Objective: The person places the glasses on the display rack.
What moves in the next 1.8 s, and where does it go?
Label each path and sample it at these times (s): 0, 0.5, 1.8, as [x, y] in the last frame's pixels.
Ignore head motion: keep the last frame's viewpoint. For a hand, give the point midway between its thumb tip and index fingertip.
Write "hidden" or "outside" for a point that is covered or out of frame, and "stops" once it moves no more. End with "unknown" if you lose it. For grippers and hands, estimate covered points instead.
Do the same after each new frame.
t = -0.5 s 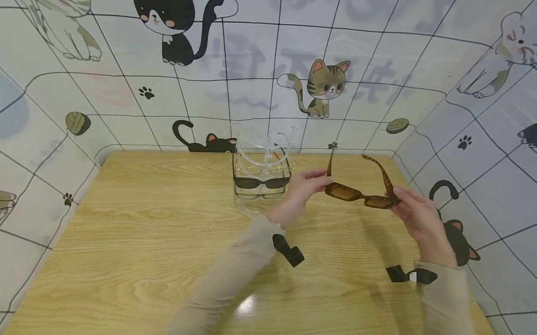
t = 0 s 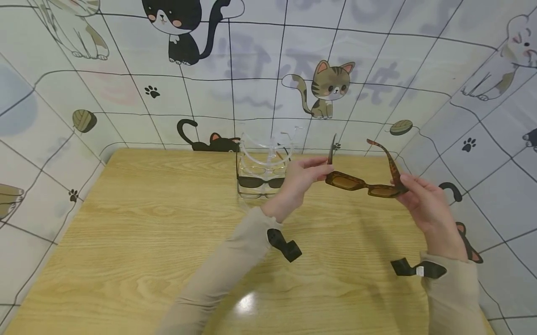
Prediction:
brown tortoiseshell sunglasses: [367, 186] [347, 171] [272, 148]
left hand: [334, 163] [314, 148] [238, 133]

